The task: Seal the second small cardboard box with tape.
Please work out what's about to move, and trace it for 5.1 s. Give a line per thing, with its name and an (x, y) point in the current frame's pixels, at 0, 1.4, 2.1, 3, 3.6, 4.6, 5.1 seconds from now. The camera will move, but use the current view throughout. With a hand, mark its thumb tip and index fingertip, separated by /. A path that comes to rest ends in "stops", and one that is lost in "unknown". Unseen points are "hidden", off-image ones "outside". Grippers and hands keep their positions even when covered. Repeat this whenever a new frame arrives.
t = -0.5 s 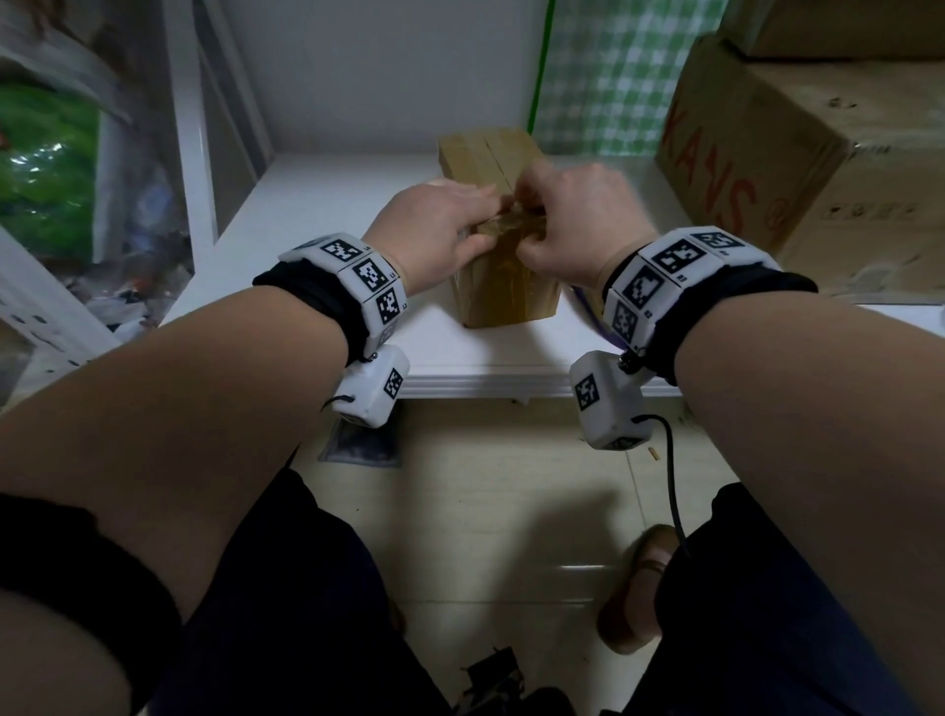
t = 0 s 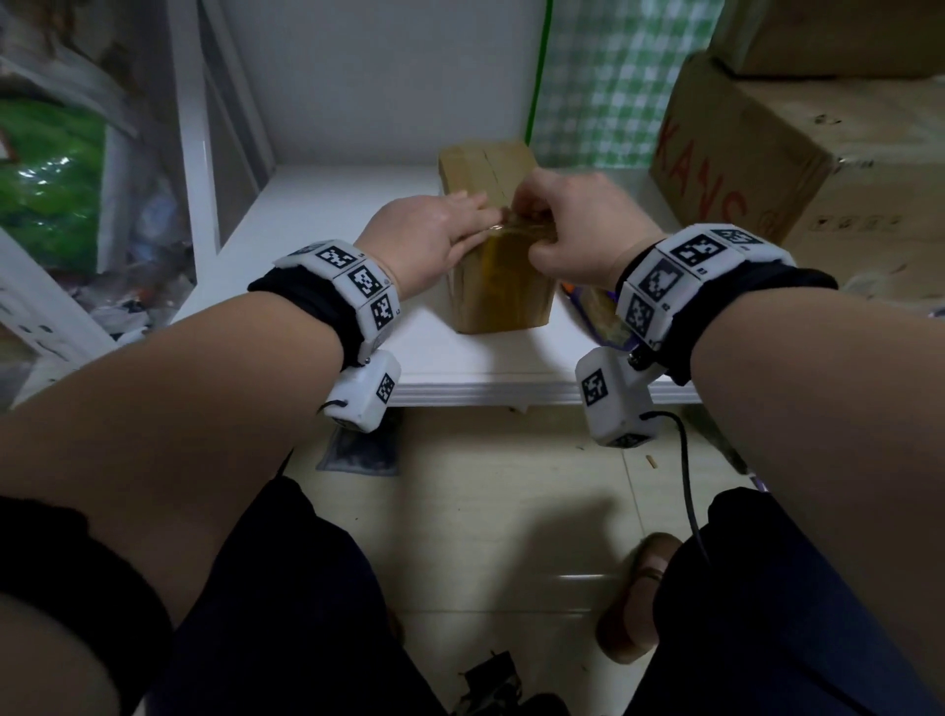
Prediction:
left hand: (489, 229)/(503, 214) (525, 214)/(493, 216) (522, 211)/(483, 223) (523, 224)/(460, 235) (488, 215)/(474, 213) (485, 240)/(469, 215) (518, 226)/(468, 216)
right hand: (541, 239)/(520, 211) (521, 240)/(521, 210) (524, 254)/(524, 215) (508, 239)/(529, 228) (516, 193)/(524, 224) (507, 208)/(521, 221) (517, 196)/(523, 225)

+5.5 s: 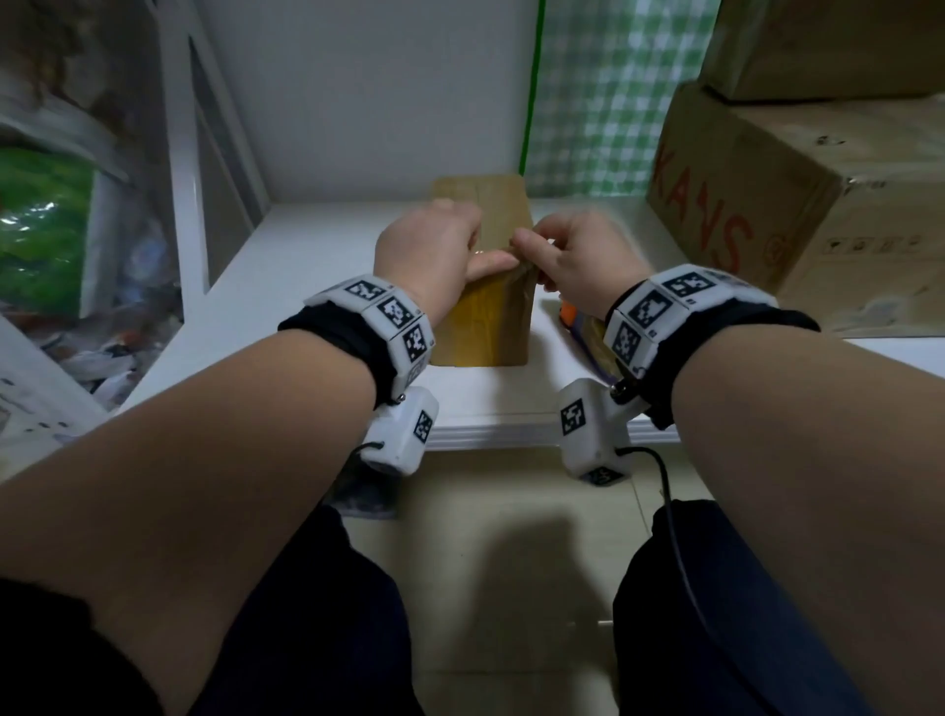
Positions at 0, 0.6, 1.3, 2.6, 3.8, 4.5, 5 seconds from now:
small taped cardboard box: (480, 270) (480, 270) (481, 269) (426, 276) (888, 12) (890, 78) (890, 78)
orange and blue tape dispenser with yellow tape roll: (592, 340) (592, 340) (592, 340) (592, 340) (592, 340) (592, 340) (612, 346)
left hand: (517, 255)/(466, 246) (515, 268)/(469, 243) (482, 276)/(464, 256) (458, 197)/(408, 261) outside (745, 153)/(740, 163) (592, 291)/(585, 302)
right hand: (510, 230)/(520, 261) (501, 255)/(512, 247) (513, 279)/(516, 246) (456, 224)/(446, 233) outside (760, 181)/(770, 195) (619, 356)/(665, 335)

